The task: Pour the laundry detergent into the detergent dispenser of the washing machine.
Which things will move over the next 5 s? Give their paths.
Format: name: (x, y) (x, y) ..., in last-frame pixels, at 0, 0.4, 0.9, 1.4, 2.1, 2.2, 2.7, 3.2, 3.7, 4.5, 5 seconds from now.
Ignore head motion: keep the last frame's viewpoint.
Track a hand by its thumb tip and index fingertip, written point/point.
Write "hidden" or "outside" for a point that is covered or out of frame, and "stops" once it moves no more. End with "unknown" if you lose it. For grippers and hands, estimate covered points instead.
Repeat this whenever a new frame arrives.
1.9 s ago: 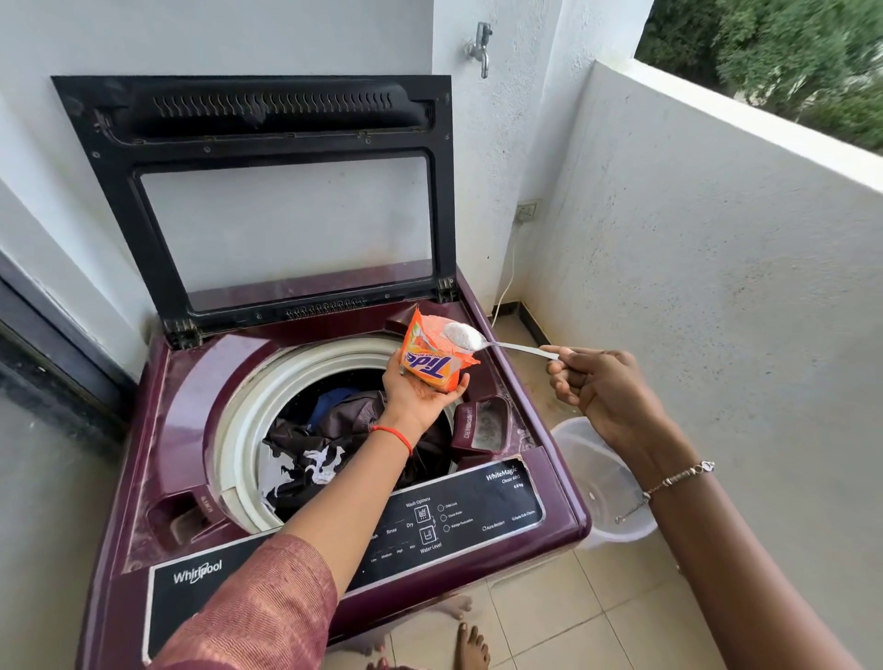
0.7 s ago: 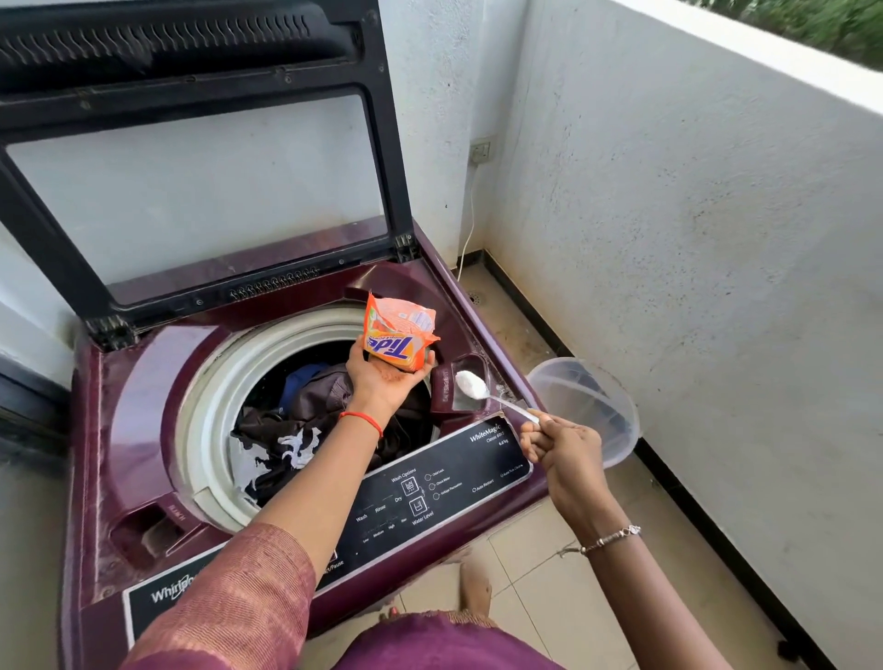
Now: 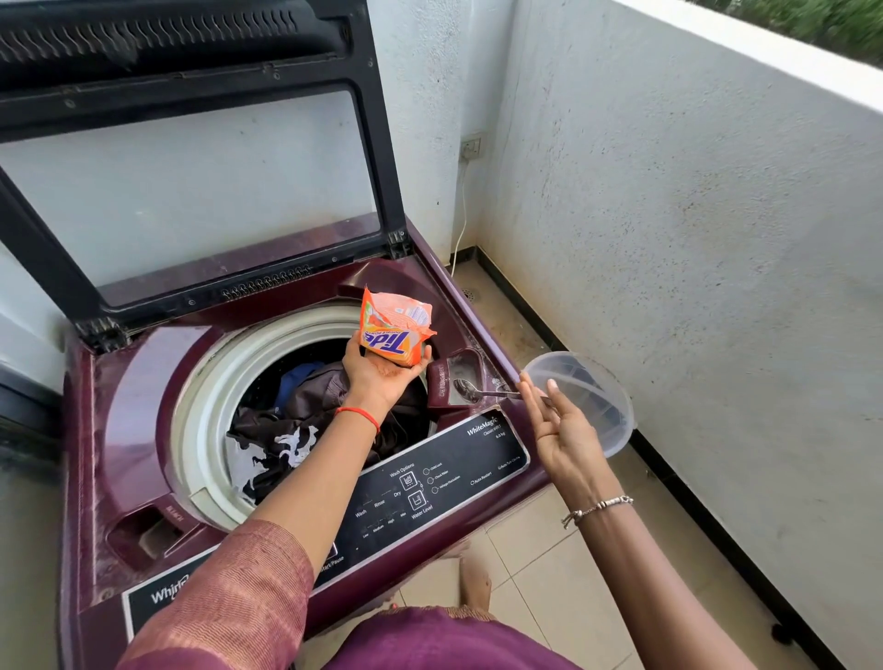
orange Tide detergent packet: (395, 327) (395, 328) (397, 315) (404, 309) (389, 291) (384, 289) (397, 303) (387, 315) (383, 325) (385, 327) (387, 320)
metal spoon: (494, 394) (492, 386) (484, 279) (433, 306) (438, 290) (433, 287) (439, 297) (485, 316) (500, 384) (499, 372) (481, 279)
left hand: (368, 328)/(402, 321) (369, 327)/(403, 322) (369, 313)/(402, 310) (373, 305)/(410, 303) (357, 285)/(394, 281) (353, 285)/(391, 283) (370, 296)/(406, 295) (361, 317)/(395, 311) (355, 327)/(390, 320) (359, 330)/(392, 323) (359, 320)/(392, 319)
right hand: (542, 380)/(533, 378) (534, 358)/(518, 363) (535, 277)/(510, 276) (450, 298)/(430, 298) (463, 297)/(442, 288) (465, 295)/(446, 285) (501, 312)/(483, 298) (553, 332)/(531, 319) (552, 394)/(534, 385) (560, 349)/(530, 360) (533, 279)/(506, 283)

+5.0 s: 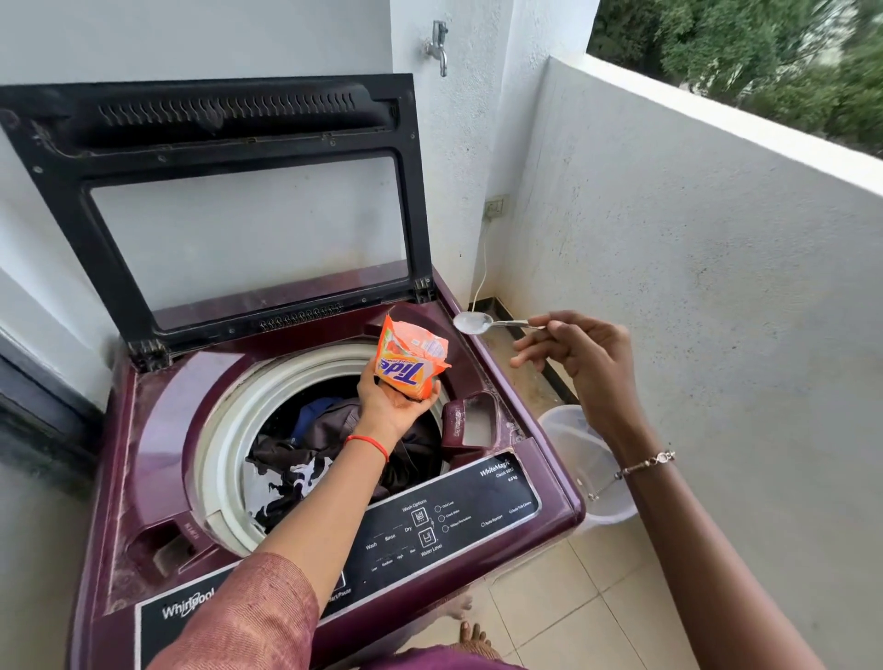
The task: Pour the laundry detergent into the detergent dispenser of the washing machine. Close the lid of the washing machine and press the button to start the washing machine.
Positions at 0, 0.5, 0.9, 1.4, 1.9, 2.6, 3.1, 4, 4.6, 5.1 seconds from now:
orange Tide detergent packet: (410, 358) (404, 360) (411, 362) (475, 344) (719, 330) outside outside outside outside outside
metal spoon: (502, 323) (436, 338) (430, 357) (536, 308) (831, 294) outside outside outside outside outside
left hand: (384, 356)/(415, 357) (383, 353)/(417, 358) (385, 355)/(421, 366) (428, 346)/(490, 353) (680, 342)/(683, 342) outside outside outside outside (791, 255)/(784, 246)
right hand: (550, 325)/(525, 328) (486, 326)/(459, 337) (450, 342)/(426, 358) (468, 367)/(491, 339) (728, 338)/(731, 334) outside outside outside outside (826, 246)/(815, 254)

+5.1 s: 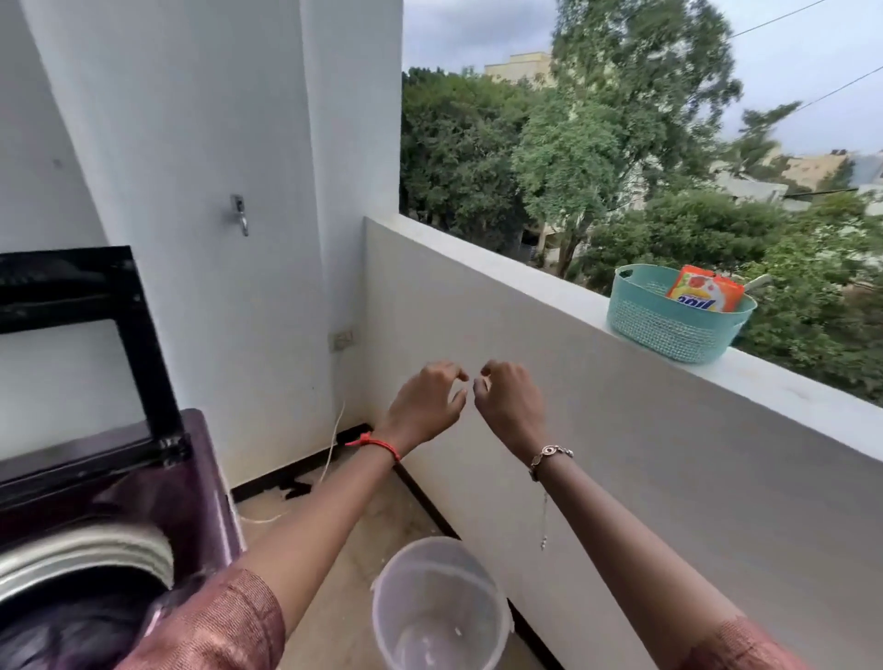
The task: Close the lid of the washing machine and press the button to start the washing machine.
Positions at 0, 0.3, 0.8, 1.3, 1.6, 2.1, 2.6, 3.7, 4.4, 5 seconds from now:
washing machine lid with glass window: (48, 380) (48, 380) (48, 380) (48, 380) (48, 380) (48, 380) outside outside outside outside
left hand: (464, 387)/(465, 378) (300, 473)/(305, 459) outside outside outside outside outside outside outside outside
right hand: (484, 377)/(487, 384) (359, 444)/(369, 443) (30, 598)/(65, 606) outside outside outside outside outside outside outside

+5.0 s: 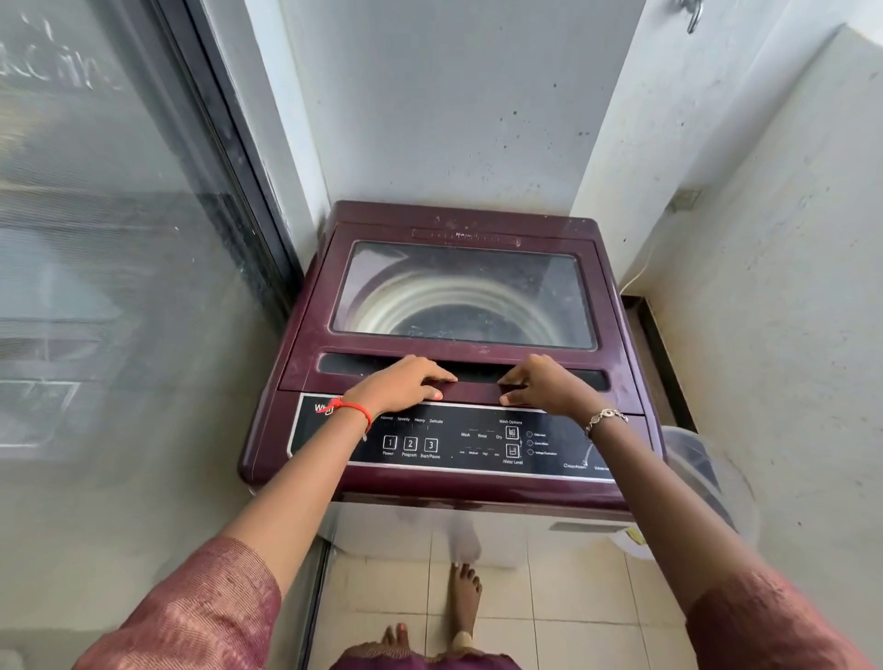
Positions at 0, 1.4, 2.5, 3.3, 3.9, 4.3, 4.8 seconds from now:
left hand: (436, 393)/(454, 374) (380, 398)/(393, 369) (378, 395)/(386, 370) stops
right hand: (501, 400)/(501, 383) (430, 440)/(430, 429) (395, 444)/(398, 439) (524, 422)/(520, 444) (521, 426)/(523, 458) (523, 426)/(522, 456) (532, 432)/(518, 436)

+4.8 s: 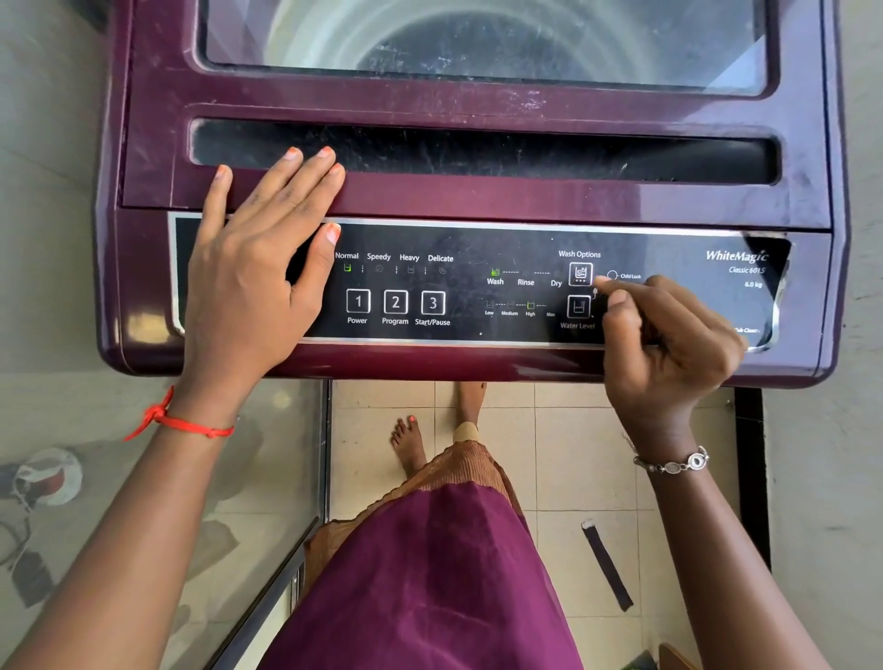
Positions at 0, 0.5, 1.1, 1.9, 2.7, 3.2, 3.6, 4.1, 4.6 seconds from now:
left hand: (323, 213)/(329, 158) (326, 214)/(332, 159) (325, 216)/(329, 161) (323, 215)/(332, 162) (324, 228)/(337, 163) (329, 142)/(351, 119) (377, 54)/outside (378, 55)/outside (382, 50)/outside
right hand: (625, 279)/(592, 283) (622, 302)/(587, 305) (465, 317)/(454, 289) (445, 313)/(446, 292) (491, 280)/(509, 244) (588, 132)/(568, 144) (594, 39)/outside (599, 45)/outside (596, 35)/outside

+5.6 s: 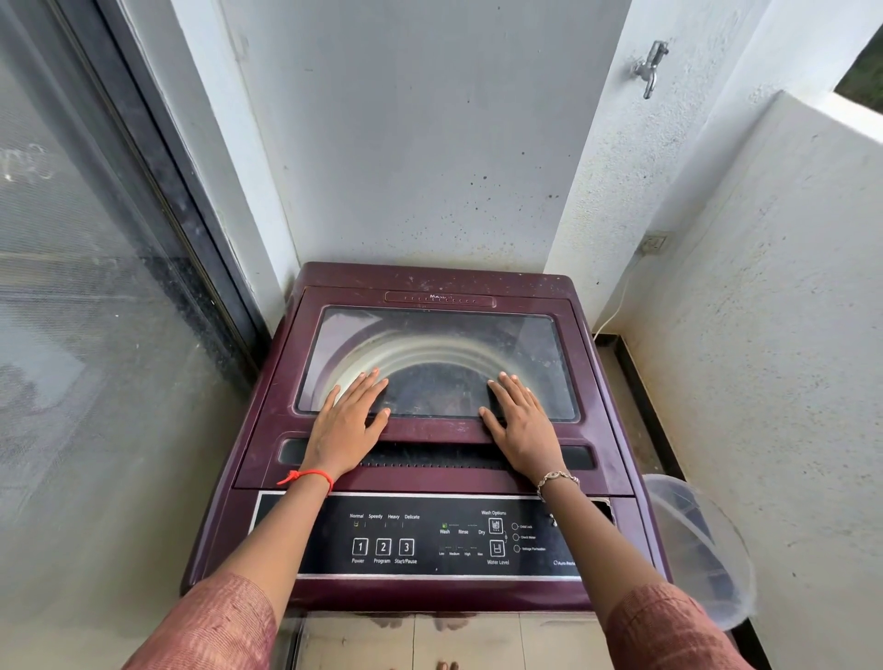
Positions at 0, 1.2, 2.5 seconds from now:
left hand: (385, 405)/(384, 372) (384, 407)/(384, 372) (436, 342)/(421, 303)
right hand: (483, 407)/(492, 376) (483, 407)/(492, 377) (471, 348)/(491, 314)

